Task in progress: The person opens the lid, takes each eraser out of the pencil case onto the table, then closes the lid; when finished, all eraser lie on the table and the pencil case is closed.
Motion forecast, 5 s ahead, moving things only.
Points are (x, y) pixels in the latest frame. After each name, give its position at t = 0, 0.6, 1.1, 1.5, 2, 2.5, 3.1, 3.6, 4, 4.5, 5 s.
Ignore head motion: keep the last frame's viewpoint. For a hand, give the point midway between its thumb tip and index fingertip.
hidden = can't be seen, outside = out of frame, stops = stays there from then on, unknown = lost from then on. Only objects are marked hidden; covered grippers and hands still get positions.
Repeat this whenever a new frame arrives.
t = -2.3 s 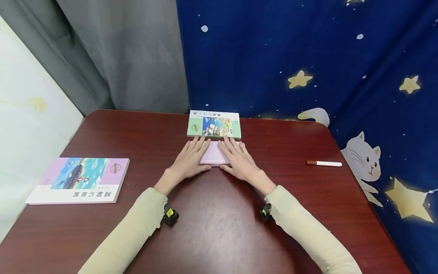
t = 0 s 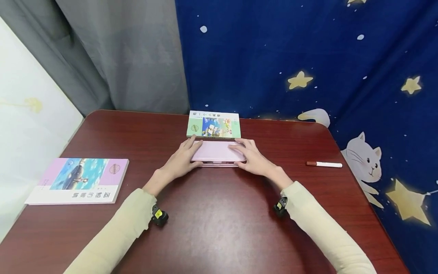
pink pencil case: (217, 152) (216, 151) (216, 148) (216, 144) stops
left hand: (198, 152) (186, 145) (185, 139) (185, 136) (184, 135) (190, 146) stops
right hand: (228, 155) (239, 148) (240, 141) (238, 138) (239, 138) (238, 139) (239, 140) (239, 140) (239, 140) (242, 143) (228, 146)

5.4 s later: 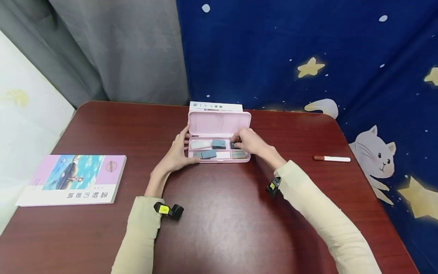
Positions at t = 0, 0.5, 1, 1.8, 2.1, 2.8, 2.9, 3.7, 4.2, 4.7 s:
black eraser: (235, 145) (237, 144) (244, 140) (255, 141) (254, 142) (253, 143) (253, 143) (253, 143) (254, 144) hidden
right hand: (229, 143) (230, 141) (239, 134) (252, 137) (251, 139) (250, 140) (250, 141) (250, 140) (251, 138) (240, 142)

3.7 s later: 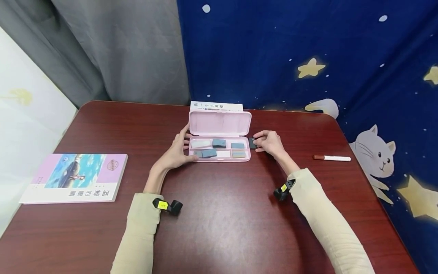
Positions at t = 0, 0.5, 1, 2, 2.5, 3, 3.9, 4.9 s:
blue eraser: (237, 145) (237, 145) (237, 145) (235, 145) (235, 145) (238, 143) (242, 141) (258, 141)
right hand: (250, 140) (251, 137) (240, 141) (230, 144) (230, 144) (232, 138) (238, 135) (256, 136)

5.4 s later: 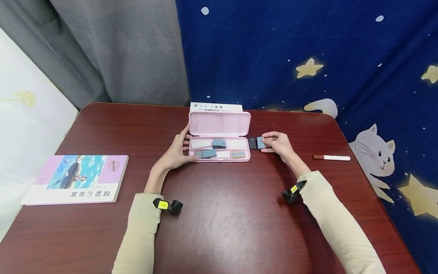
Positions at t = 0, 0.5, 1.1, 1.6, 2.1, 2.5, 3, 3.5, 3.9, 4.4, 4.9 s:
right hand: (259, 138) (257, 139) (257, 139) (257, 139) (257, 139) (259, 137) (249, 142) (235, 151) (232, 153) stops

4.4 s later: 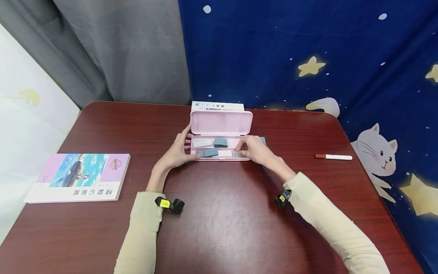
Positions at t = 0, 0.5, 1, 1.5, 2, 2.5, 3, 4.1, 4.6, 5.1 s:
pale grey-green eraser: (239, 154) (239, 153) (239, 154) (238, 154) (241, 152) (246, 143) (246, 144) (262, 142) (270, 141) (270, 141)
right hand: (233, 152) (233, 152) (232, 153) (232, 152) (234, 148) (239, 139) (243, 140) (261, 137) (268, 137) (267, 136)

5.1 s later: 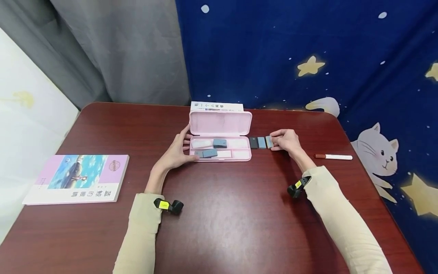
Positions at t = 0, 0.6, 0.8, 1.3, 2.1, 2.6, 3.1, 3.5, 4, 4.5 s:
right hand: (267, 137) (268, 139) (267, 138) (268, 138) (265, 141) (236, 143) (205, 147) (201, 152) (200, 152) (202, 148)

